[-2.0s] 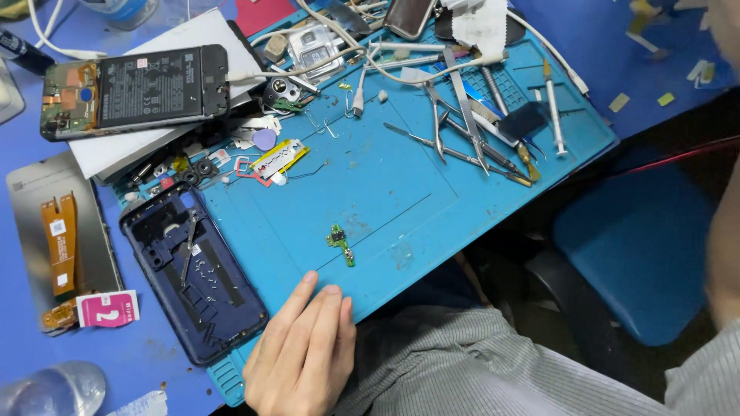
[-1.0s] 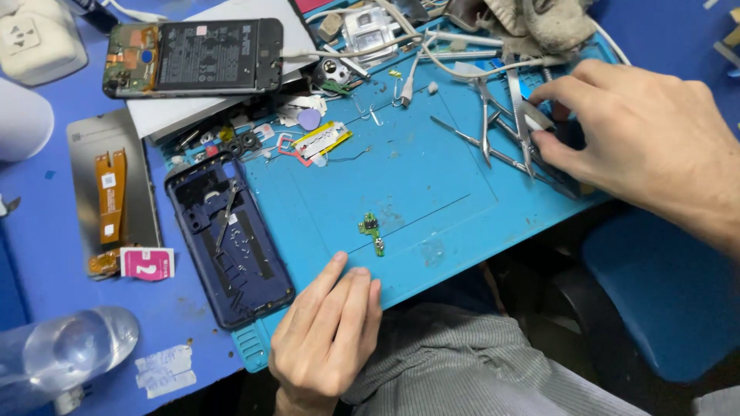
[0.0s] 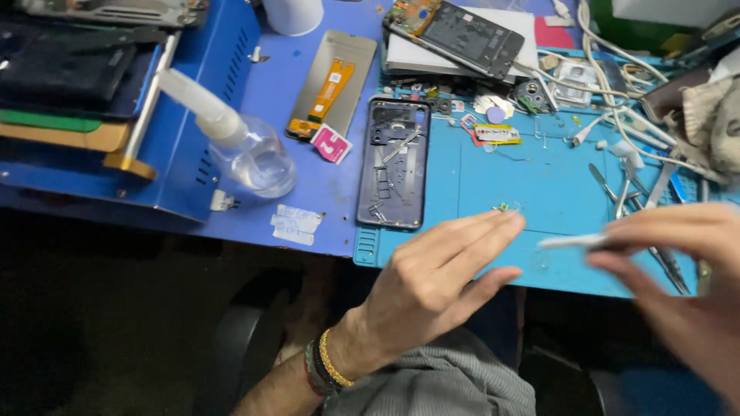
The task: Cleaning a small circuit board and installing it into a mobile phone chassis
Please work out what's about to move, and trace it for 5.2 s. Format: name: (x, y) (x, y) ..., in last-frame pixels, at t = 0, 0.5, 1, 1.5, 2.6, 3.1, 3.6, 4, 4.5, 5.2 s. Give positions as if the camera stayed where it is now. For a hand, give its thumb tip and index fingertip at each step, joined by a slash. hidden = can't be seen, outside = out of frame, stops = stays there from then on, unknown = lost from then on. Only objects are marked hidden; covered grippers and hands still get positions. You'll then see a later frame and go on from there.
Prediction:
small green circuit board: (502, 208) (502, 208) (502, 208) (502, 208) (502, 208) (509, 221) (542, 222) (572, 223) (543, 216) (553, 215)
small white cleaning brush: (578, 242) (221, 298) (109, 341) (131, 335) (531, 266) (620, 199) (619, 166) (592, 180) (623, 194) (597, 221)
clear plastic spray bottle: (246, 150) (246, 150) (299, 328) (293, 320) (252, 155) stops
left hand: (512, 273)/(514, 226) (254, 287)/(273, 282) (177, 315)/(204, 289) (187, 318)/(211, 293) (489, 300)/(479, 285) (502, 250)/(527, 189) (596, 229)/(606, 190) (577, 245)/(580, 197) (557, 246)/(553, 183) (561, 241)/(562, 185)
right hand: (548, 266)/(557, 245) (189, 159)/(195, 56) (206, 388)/(195, 326) (204, 350)/(230, 333) (502, 281)/(492, 260) (605, 214)/(635, 194) (589, 225)/(576, 213) (572, 228)/(572, 241) (609, 226)/(589, 231) (620, 229)/(614, 217)

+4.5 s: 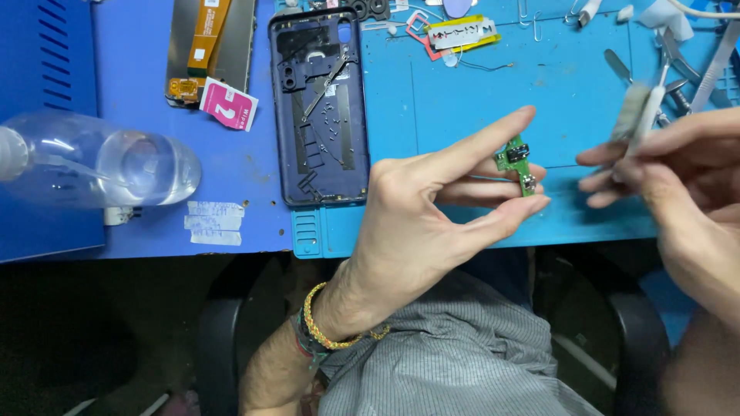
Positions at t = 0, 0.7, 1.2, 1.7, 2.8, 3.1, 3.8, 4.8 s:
small green circuit board: (519, 164) (536, 158) (535, 156) (537, 160) (532, 161) (522, 154) (517, 162) (509, 153)
small white cleaning brush: (642, 119) (603, 165) (576, 173) (587, 171) (533, 207) (556, 184) (614, 141) (640, 150)
left hand: (543, 204)/(528, 113) (551, 191)/(542, 114) (544, 194)/(544, 116) (544, 197)/(542, 119) (543, 191)/(534, 116) (542, 199)/(530, 111) (533, 193)/(523, 117) (539, 204)/(516, 101)
right hand: (624, 149)/(596, 158) (641, 149)/(633, 131) (605, 151)/(598, 154) (618, 150)/(610, 152) (587, 153)/(583, 158) (580, 164)/(572, 170) (640, 141)/(631, 143) (683, 143)/(664, 137)

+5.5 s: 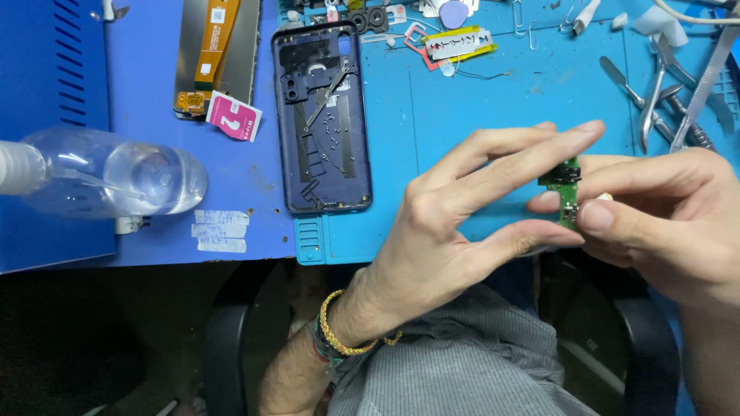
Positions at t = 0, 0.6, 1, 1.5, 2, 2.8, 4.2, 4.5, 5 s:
small green circuit board: (565, 191) (525, 195) (482, 169) (487, 163) (501, 168) (504, 157) (508, 150) (498, 150) (528, 177)
small white cleaning brush: (604, 200) (586, 198) (618, 191) (584, 188) (559, 180) (557, 171) (564, 178) (707, 156) (575, 189)
left hand: (569, 238)/(577, 140) (540, 220)/(536, 194) (487, 187)/(497, 187) (504, 178)/(497, 168) (517, 185)/(507, 172) (520, 175)/(513, 167) (522, 174)/(518, 166) (508, 174)/(506, 181) (532, 199)/(525, 213)
right hand: (585, 211)/(558, 199) (563, 206)/(538, 199) (635, 217)/(639, 189) (592, 206)/(622, 202) (574, 201)/(605, 204) (566, 191)/(602, 203) (584, 199)/(612, 203) (696, 190)/(663, 210) (609, 162)/(589, 150)

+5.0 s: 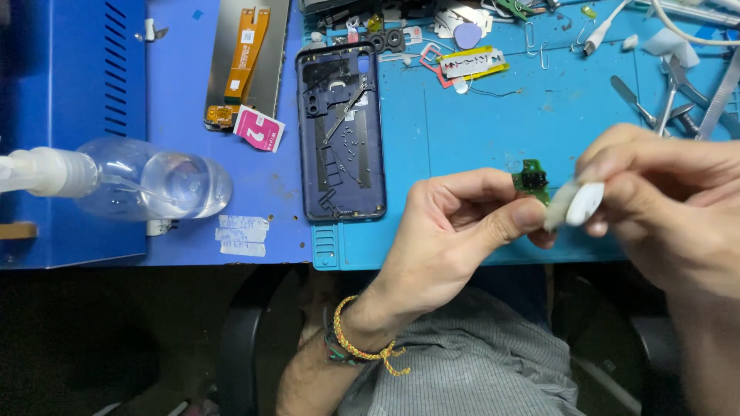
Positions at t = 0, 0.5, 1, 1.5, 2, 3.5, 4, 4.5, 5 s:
small green circuit board: (535, 191) (545, 207) (544, 206) (550, 205) (569, 205) (552, 197) (556, 198) (552, 210) (567, 203)
small white cleaning brush: (583, 203) (599, 214) (617, 161) (639, 212) (597, 264) (615, 251) (601, 245) (642, 166) (623, 255)
left hand: (538, 212)/(532, 225) (551, 233)/(542, 233) (545, 230)/(538, 233) (549, 225)/(548, 232) (558, 233)/(555, 234) (548, 225)/(543, 226) (550, 222)/(551, 231) (558, 232)/(553, 239) (560, 230)/(557, 234)
right hand: (616, 178)/(597, 166) (640, 186)/(616, 178) (660, 174)/(636, 169) (649, 203)/(634, 192) (649, 209)/(621, 202) (641, 193)/(622, 190) (650, 188)/(641, 182) (687, 182)/(668, 182) (639, 209)/(625, 210)

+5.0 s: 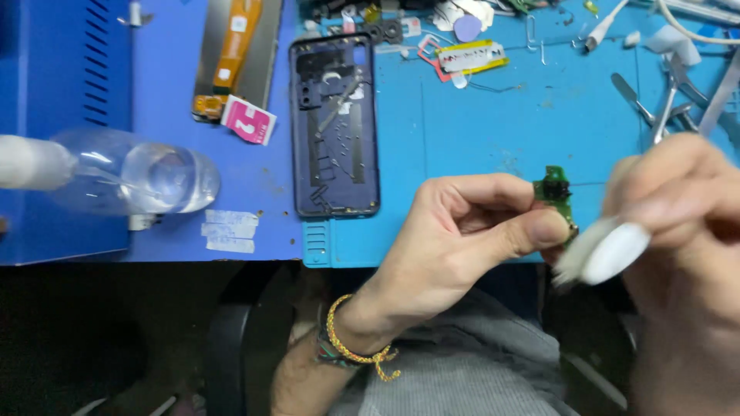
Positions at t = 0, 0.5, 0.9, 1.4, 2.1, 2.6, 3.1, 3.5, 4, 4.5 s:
small green circuit board: (557, 199) (524, 185) (578, 259) (576, 226) (540, 205) (545, 192) (542, 189) (534, 195) (528, 201) (515, 195)
small white cleaning brush: (612, 252) (616, 167) (595, 287) (550, 286) (680, 171) (581, 198) (577, 191) (580, 177) (570, 179) (631, 128)
left hand: (550, 227)/(546, 231) (527, 210)/(514, 204) (556, 271)/(571, 238) (508, 204)/(524, 192) (543, 221)/(542, 187) (554, 238)/(548, 193) (545, 236)/(542, 187) (543, 237)/(538, 188) (540, 238)/(535, 189) (519, 219)/(520, 171)
right hand: (629, 205)/(614, 206) (667, 164)/(646, 155) (635, 254)/(582, 255) (581, 244)/(558, 263) (726, 178)/(701, 170) (631, 170)/(615, 176) (624, 159)/(609, 168) (602, 169)/(592, 178) (585, 170)/(581, 179) (671, 128)/(658, 118)

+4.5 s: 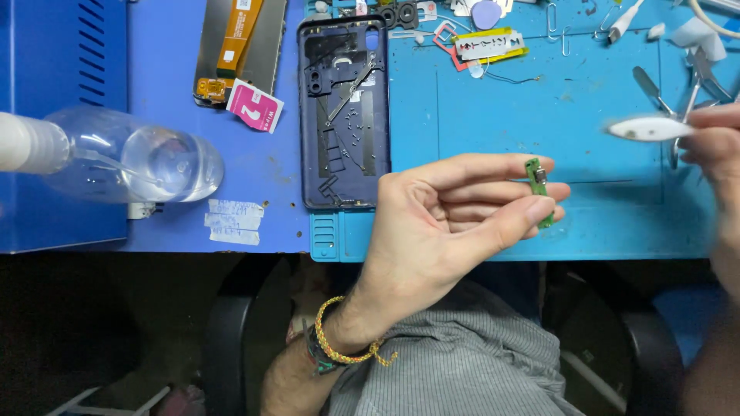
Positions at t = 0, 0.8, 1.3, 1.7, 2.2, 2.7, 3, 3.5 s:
small green circuit board: (539, 191) (564, 151) (563, 161) (563, 163) (564, 168) stops
small white cleaning brush: (651, 128) (623, 129) stops
left hand: (543, 216)/(544, 166) (520, 171)/(518, 132) (526, 163)/(528, 155) (525, 169)/(528, 157) (522, 175)/(528, 158) stops
right hand: (692, 129)/(677, 119) (597, 143)/(593, 142) (596, 149)/(586, 145) (593, 157)/(589, 145) (563, 177)/(595, 141) (567, 180)/(600, 150) (568, 179)/(596, 150) (573, 179)/(603, 152)

